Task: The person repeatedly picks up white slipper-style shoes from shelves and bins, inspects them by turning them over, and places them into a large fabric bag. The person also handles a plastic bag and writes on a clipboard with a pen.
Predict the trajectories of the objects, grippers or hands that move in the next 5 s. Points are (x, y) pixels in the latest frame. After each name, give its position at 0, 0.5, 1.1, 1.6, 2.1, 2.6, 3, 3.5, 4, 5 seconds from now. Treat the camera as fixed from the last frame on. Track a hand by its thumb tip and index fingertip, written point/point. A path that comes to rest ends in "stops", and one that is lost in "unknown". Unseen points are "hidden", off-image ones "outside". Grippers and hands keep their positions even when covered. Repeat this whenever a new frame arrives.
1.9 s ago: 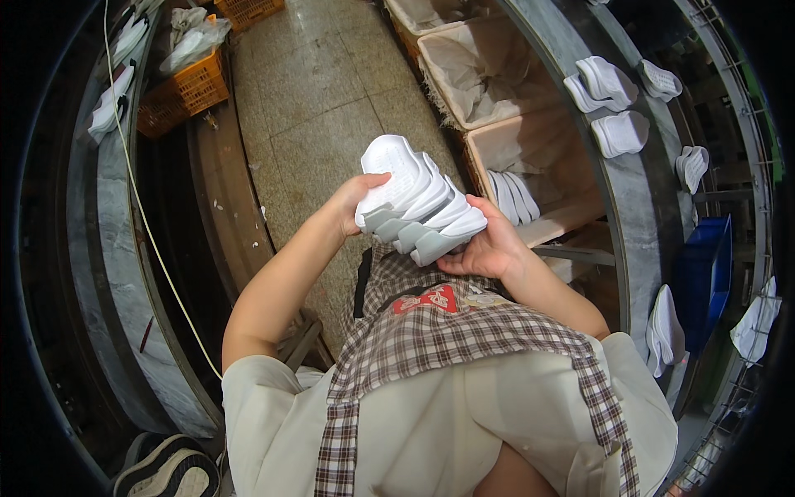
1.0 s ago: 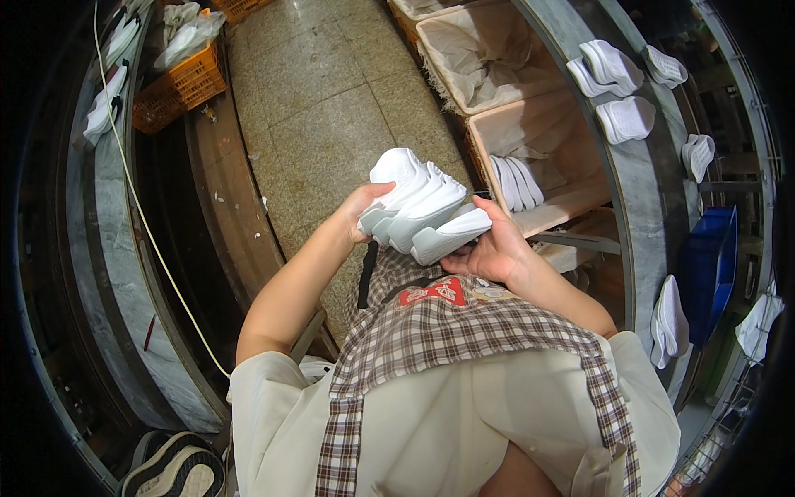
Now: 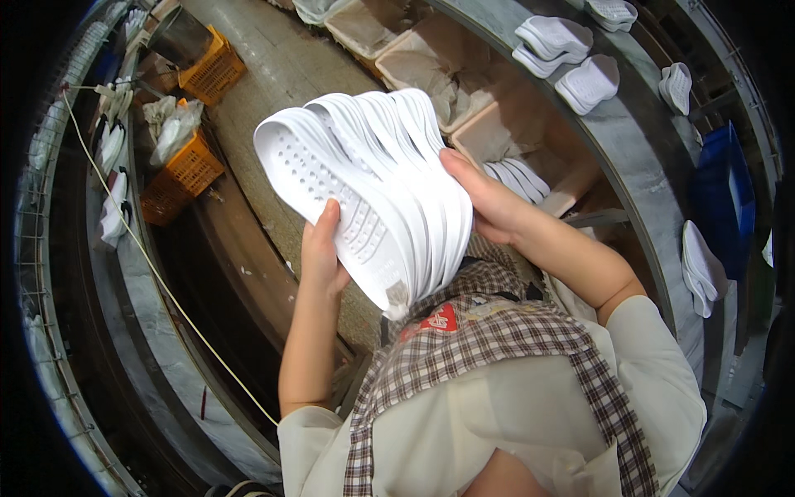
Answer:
stack of white soles with grey-green treads: (373, 193) (353, 163) (359, 165) (382, 191) (392, 190) (387, 187) (378, 190) (422, 187) (539, 189) (409, 149)
nested pair of white soles: (555, 36) (555, 36) (555, 36) (555, 36) (555, 36) (555, 36) (555, 36) (555, 36) (555, 36) (389, 135)
left hand: (335, 201)/(348, 185) (313, 209)/(325, 177) (331, 198)/(314, 170) (336, 182)/(351, 160) (345, 196)/(373, 173) (338, 181)/(372, 157) (334, 171)/(369, 155) (395, 160)/(392, 142) (521, 82)/(511, 35) (386, 252)/(366, 190)
right hand: (439, 152)/(418, 152) (443, 171)/(429, 130) (446, 199)/(448, 108) (467, 187)/(438, 143) (488, 177)/(450, 152) (485, 184)/(435, 175) (473, 187)/(431, 186) (475, 199)/(442, 172) (561, 180)/(536, 162) (427, 127)/(398, 139)

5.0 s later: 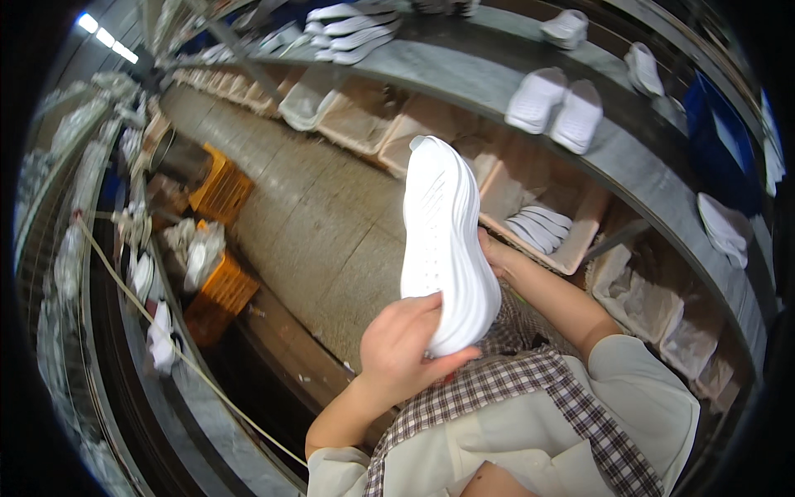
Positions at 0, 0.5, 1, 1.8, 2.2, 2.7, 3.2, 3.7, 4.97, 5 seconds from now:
stack of white soles with grey-green treads: (457, 251) (344, 262) (286, 231) (217, 169) (163, 152) (169, 147) (172, 151) (173, 150) (189, 100) (194, 98)
nested pair of white soles: (435, 242) (339, 278) (274, 233) (210, 176) (155, 150) (163, 151) (164, 154) (164, 151) (183, 101) (188, 99)
left hand: (474, 351)/(447, 308) (264, 262)/(261, 222) (227, 234)/(248, 238) (189, 184)/(196, 184) (158, 163)/(159, 168) (164, 158)/(158, 159) (169, 165)/(165, 159) (169, 164)/(165, 158) (178, 115)/(184, 117) (183, 112)/(191, 114)
right hand: (459, 220)/(435, 236) (327, 242)/(333, 267) (274, 228)/(286, 244) (223, 146)/(228, 158) (238, 121)/(240, 128) (249, 122)/(251, 128) (233, 122)/(235, 127) (237, 128)/(240, 133) (249, 161)/(253, 167) (252, 168)/(255, 174)

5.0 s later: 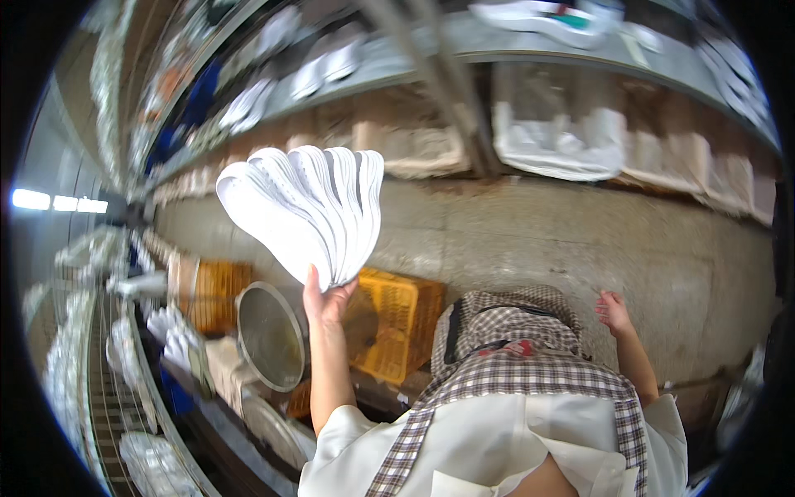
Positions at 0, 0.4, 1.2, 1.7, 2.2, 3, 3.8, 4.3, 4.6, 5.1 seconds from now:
stack of white soles with grey-green treads: (311, 211) (669, 216) hidden (757, 192) (721, 177) (711, 168) (773, 186) stops
nested pair of white soles: (273, 220) (647, 187) hidden hidden hidden hidden hidden hidden hidden hidden
left hand: (308, 265)/(324, 255) (635, 251)/(632, 252) unknown
right hand: (603, 291)/(601, 294) (657, 396)/(650, 399) (686, 406)/(683, 408) (729, 378)/(728, 379) (722, 356)/(718, 359) (728, 321)/(726, 322) (747, 324)/(746, 324) (759, 307)/(756, 310) (772, 277)/(769, 282) unknown

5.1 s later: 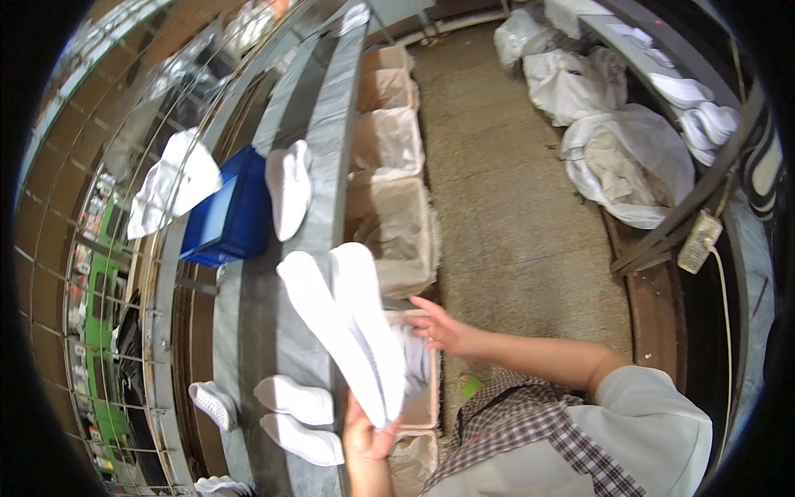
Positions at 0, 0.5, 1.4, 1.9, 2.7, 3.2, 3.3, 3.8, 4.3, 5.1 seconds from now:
pair of white soles with pale green treads: (348, 329) (488, 330) (489, 345) (480, 337) (449, 316) (459, 335) (449, 323) (458, 309) (447, 317) (276, 398)
left hand: (370, 405)/(372, 383) (466, 328)/(465, 313) (470, 346)/(473, 339) (459, 334)/(449, 318) (434, 331)/(406, 298) (435, 327)/(446, 310) (439, 327)/(444, 308) (409, 348)/(438, 330) (443, 322)/(455, 300) (262, 410)/(255, 399)
right hand: (427, 327)/(414, 303) (508, 308)/(478, 311) (505, 313)/(476, 337) (503, 304)/(473, 319) (495, 329)/(463, 295) (510, 317)/(476, 303) (509, 320)/(477, 310) (558, 258)/(511, 255) (507, 342)/(488, 286) (373, 379)/(357, 364)

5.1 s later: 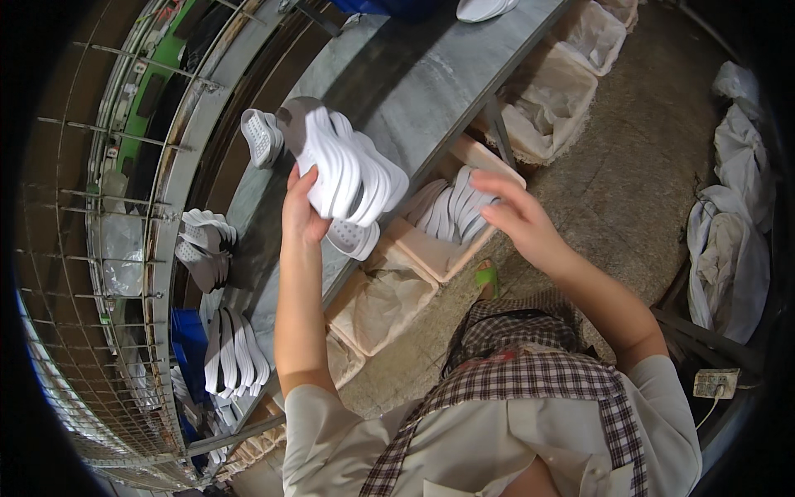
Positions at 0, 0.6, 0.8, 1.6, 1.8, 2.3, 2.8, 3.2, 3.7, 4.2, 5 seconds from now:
pair of white soles with pale green treads: (261, 137) (261, 137) (260, 140) (406, 176) (520, 361) (470, 399) (450, 393) (456, 398) (443, 406) (441, 398) (458, 403)
left hand: (314, 167)/(312, 152) (276, 165)/(265, 172) (262, 168)/(259, 163) (333, 271)/(346, 236) (435, 394)/(447, 353) (458, 380)/(469, 371) (437, 377)/(452, 372) (444, 385)/(459, 378) (428, 398)/(441, 370) (428, 389)/(437, 362) (384, 393)/(418, 374)
right hand: (486, 214)/(476, 185) (496, 252)/(496, 247) (496, 254)/(497, 251) (487, 318)/(504, 273) (551, 392)/(528, 333) (513, 399)/(477, 377) (489, 390)/(459, 374) (496, 396)/(465, 381) (458, 441)/(471, 395) (448, 450)/(474, 401) (563, 450)/(550, 412)

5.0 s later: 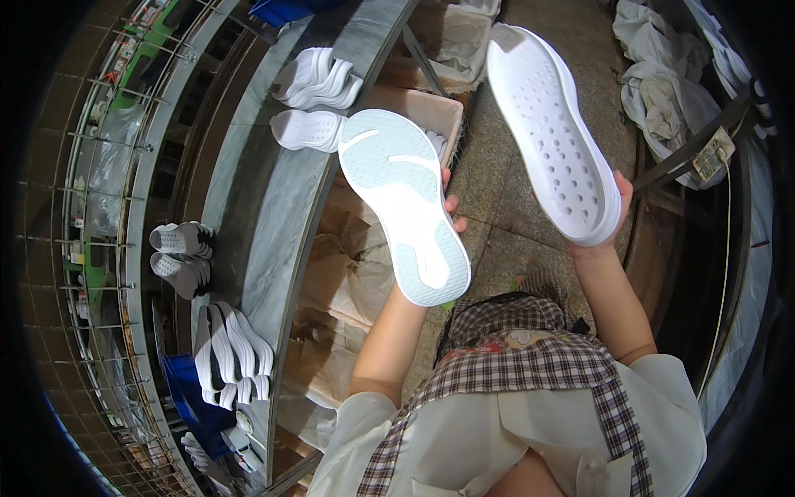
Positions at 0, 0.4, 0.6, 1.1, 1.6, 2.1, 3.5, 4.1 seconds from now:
pair of white soles with pale green treads: (478, 174) (468, 183) (465, 201) (292, 126) (294, 109) (300, 110) (300, 110) hidden
stack of white soles with black treads: (181, 239) (181, 239) (181, 239) (181, 239) (181, 239) (181, 239) (325, 352) (372, 380)
left hand: (397, 204)/(423, 169) (421, 192)/(449, 173) (443, 198)/(459, 189) (284, 134)/(295, 133) (283, 135)/(291, 145) (208, 256)/(213, 260) (368, 432)/(344, 393) (319, 380)/(309, 357)
right hand: (615, 173)/(567, 142) (570, 204)/(535, 165) (524, 206)/(488, 186) (509, 211)/(497, 204) (515, 245)/(510, 246) (470, 257)/(471, 258) (372, 339)/(351, 345) (386, 390)/(363, 403)

